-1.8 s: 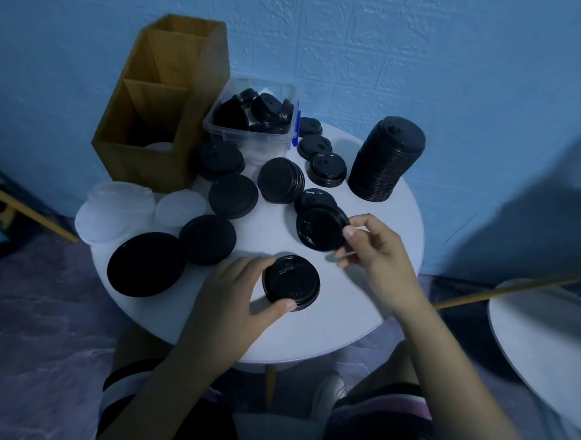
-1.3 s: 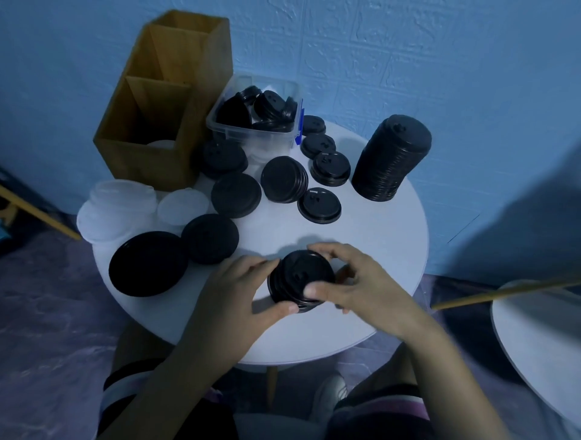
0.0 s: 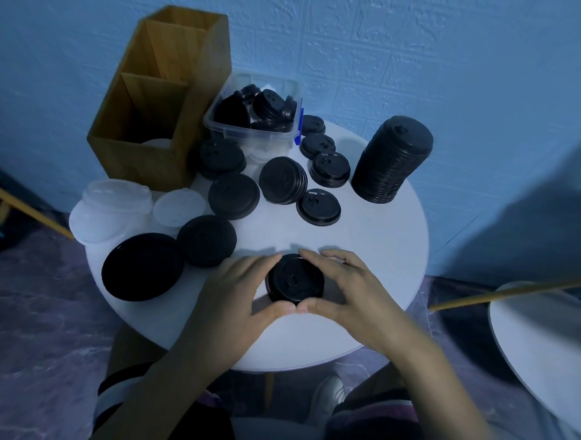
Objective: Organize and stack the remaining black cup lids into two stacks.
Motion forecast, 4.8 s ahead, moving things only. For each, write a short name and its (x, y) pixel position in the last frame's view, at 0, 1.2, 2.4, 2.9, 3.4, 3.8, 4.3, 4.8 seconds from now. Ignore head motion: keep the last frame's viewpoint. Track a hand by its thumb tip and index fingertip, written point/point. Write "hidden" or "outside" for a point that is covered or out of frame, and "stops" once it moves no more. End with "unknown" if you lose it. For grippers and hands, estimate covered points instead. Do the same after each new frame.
black cup lid: (319, 207) (304, 270) (299, 275) (294, 276) (289, 273) (294, 273) (301, 275) (299, 281)
black cup lid: (143, 266) (143, 266) (143, 266) (143, 266) (148, 263) (222, 263) (221, 251) (293, 239)
left hand: (294, 301)/(285, 256) (299, 301)/(284, 253) (289, 293)/(280, 256) (279, 298)/(268, 257) (189, 265)/(188, 251) (246, 281)/(235, 230) (224, 267)/(224, 262) (277, 233)/(271, 226)
right hand: (297, 305)/(298, 246) (303, 291)/(302, 250) (304, 300)/(303, 246) (301, 303)/(293, 254) (291, 298)/(289, 251) (293, 296)/(294, 253) (301, 300)/(302, 255) (279, 276)/(308, 200)

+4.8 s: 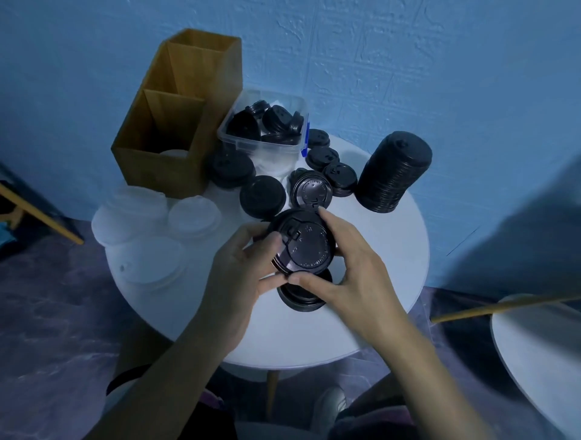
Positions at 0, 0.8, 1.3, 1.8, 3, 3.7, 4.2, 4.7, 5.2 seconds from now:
short stack of black cup lids: (304, 290) (304, 290) (308, 289) (308, 289) (325, 273) (324, 273) (315, 282) (274, 293) (271, 286)
black cup lid: (302, 241) (273, 225) (311, 280) (316, 280) (330, 264) (329, 264) (319, 274) (275, 286) (271, 277)
black cup lid: hidden (355, 237) (367, 220) (416, 143) (393, 143) stops
black cup lid: (278, 236) (278, 236) (278, 236) (278, 236) (278, 236) (278, 236) (278, 236) (279, 238) (318, 237)
left hand: (287, 237)/(281, 231) (258, 238)/(258, 234) (299, 272)/(300, 257) (318, 293)/(317, 277) (337, 285)/(335, 267) (334, 285)/(333, 267) (324, 295)/(322, 278) (277, 310)/(279, 289) (268, 300)/(274, 265)
right hand: (289, 276)/(316, 207) (353, 248)/(362, 217) (362, 233)/(372, 207) (408, 149)/(417, 128) (389, 157)/(384, 134) (389, 150)/(397, 124) (401, 183)/(396, 179) (296, 223)/(291, 204) (324, 248)/(324, 254)

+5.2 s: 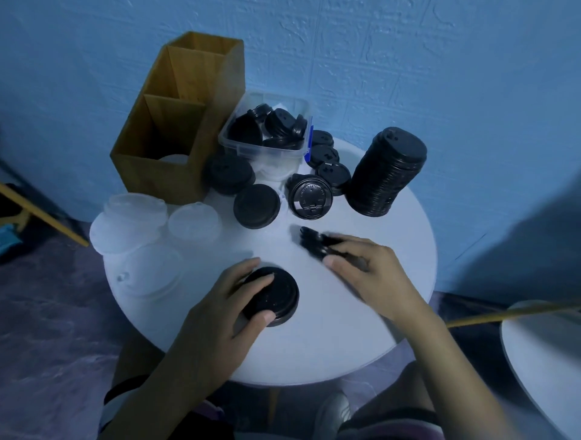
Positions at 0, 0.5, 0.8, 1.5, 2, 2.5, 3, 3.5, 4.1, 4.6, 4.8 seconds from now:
short stack of black cup lids: (271, 298) (291, 277) (294, 277) (298, 283) (297, 283) (296, 280) (267, 278) (272, 280) (301, 281) stops
black cup lid: (271, 291) (291, 273) (295, 272) hidden hidden hidden hidden hidden hidden hidden hidden
black cup lid: (320, 246) (336, 257) (329, 244) (300, 273) (298, 274) (297, 272) (267, 271) (272, 273) hidden hidden hidden
black cup lid: (257, 206) (257, 206) (257, 206) (257, 206) (257, 206) (257, 206) (257, 206) (276, 214) (306, 272) stops
left hand: (268, 314)/(275, 276) (290, 296)/(280, 248) (295, 292)/(281, 242) (287, 285)/(285, 249) (284, 288)/(282, 260) (292, 295)/(281, 242) (267, 294)/(264, 250) (271, 299)/(265, 257) (298, 305)/(286, 247) (297, 307)/(280, 270) (296, 307)/(283, 268)
right hand: (327, 258)/(326, 263) (335, 265)/(334, 238) (328, 262)/(327, 231) (304, 294)/(304, 253) (301, 299)/(303, 254) (305, 295)/(305, 244) (280, 223)/(276, 201) (271, 227)/(278, 193) (309, 296)/(303, 250) (307, 295)/(296, 257) (306, 296)/(299, 255)

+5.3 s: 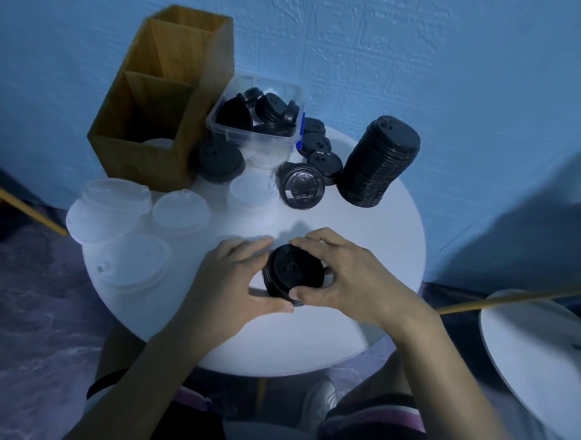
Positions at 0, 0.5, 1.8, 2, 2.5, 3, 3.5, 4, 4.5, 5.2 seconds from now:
short stack of black cup lids: (291, 277) (289, 268) stops
black cup lid: (296, 269) (292, 261) (289, 257) (289, 255) (288, 253) hidden hidden hidden hidden hidden
glossy black cup lid: (302, 187) (302, 187) (302, 187) (304, 183) (309, 189) (295, 248) (295, 250) (295, 254) (294, 252) (290, 249)
left hand: (296, 306)/(281, 250) (289, 293)/(274, 229) (282, 279)/(277, 236) (284, 278)/(279, 236) (283, 276)/(277, 234) (286, 280)/(279, 237) (286, 286)/(275, 230) (293, 295)/(277, 234) (290, 286)/(276, 236) (289, 282)/(280, 234)
right hand: (292, 293)/(287, 242) (286, 285)/(295, 233) (313, 235)/(307, 224) (308, 199)/(319, 165) (326, 194)/(327, 188) (307, 242)/(297, 228) (294, 277)/(288, 237) (289, 279)/(287, 239) (308, 283)/(306, 241) (315, 215)/(319, 190)

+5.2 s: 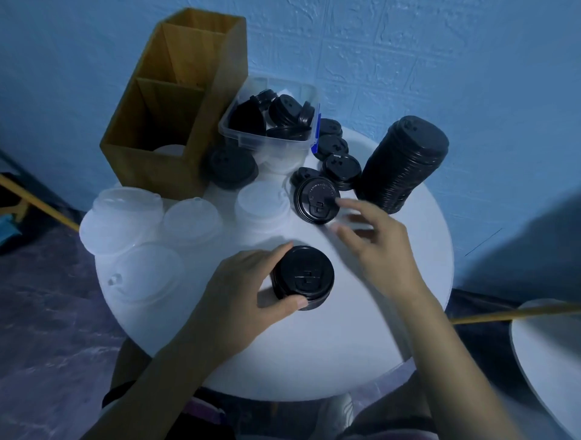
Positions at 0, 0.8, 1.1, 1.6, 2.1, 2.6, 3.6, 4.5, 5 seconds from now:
black cup lid: (317, 200) (328, 238) (345, 227) (309, 270) (310, 271) (309, 272) (304, 264) hidden hidden
black cup lid: hidden (312, 256) (332, 235) (324, 234) (324, 234) (324, 234) (333, 241) (305, 263) (304, 264)
left hand: (304, 299)/(294, 245) (302, 297)/(292, 250) (302, 299)/(291, 251) (301, 308)/(298, 258) (288, 275)/(298, 249) (291, 293)/(295, 250) (292, 282)/(284, 235) (290, 285)/(283, 228) (277, 270)/(285, 240)
right hand: (331, 225)/(336, 198) (325, 256)/(328, 216) (331, 244)/(346, 204) (301, 299)/(296, 248) (304, 306)/(311, 243) (303, 305)/(314, 241) (334, 257)/(339, 229) (306, 290)/(297, 249) (304, 293)/(308, 242)

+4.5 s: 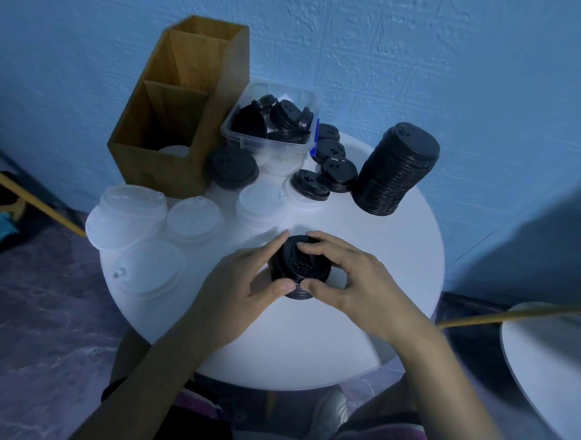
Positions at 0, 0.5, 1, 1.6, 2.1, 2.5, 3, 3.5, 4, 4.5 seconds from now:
black cup lid: (310, 184) (310, 184) (310, 184) (310, 184) (308, 183) (309, 197) (309, 234) (305, 253) stops
translucent white cup lid: (304, 193) (304, 193) (304, 193) (304, 193) (304, 193) (302, 207) stops
left hand: (290, 279)/(283, 226) (277, 265)/(285, 238) (279, 266)/(287, 239) (287, 275)/(288, 234) (287, 276)/(280, 231) (289, 278)/(280, 233) (290, 279)/(285, 235) (288, 281)/(290, 234) (286, 272)/(288, 236) (280, 262)/(286, 229)
right hand: (305, 284)/(296, 246) (303, 288)/(307, 240) (308, 288)/(311, 240) (304, 284)/(308, 234) (298, 204)/(310, 179) (306, 209)/(322, 206) (313, 253)/(318, 221) (306, 279)/(295, 238) (302, 280)/(295, 240) (302, 286)/(308, 239)

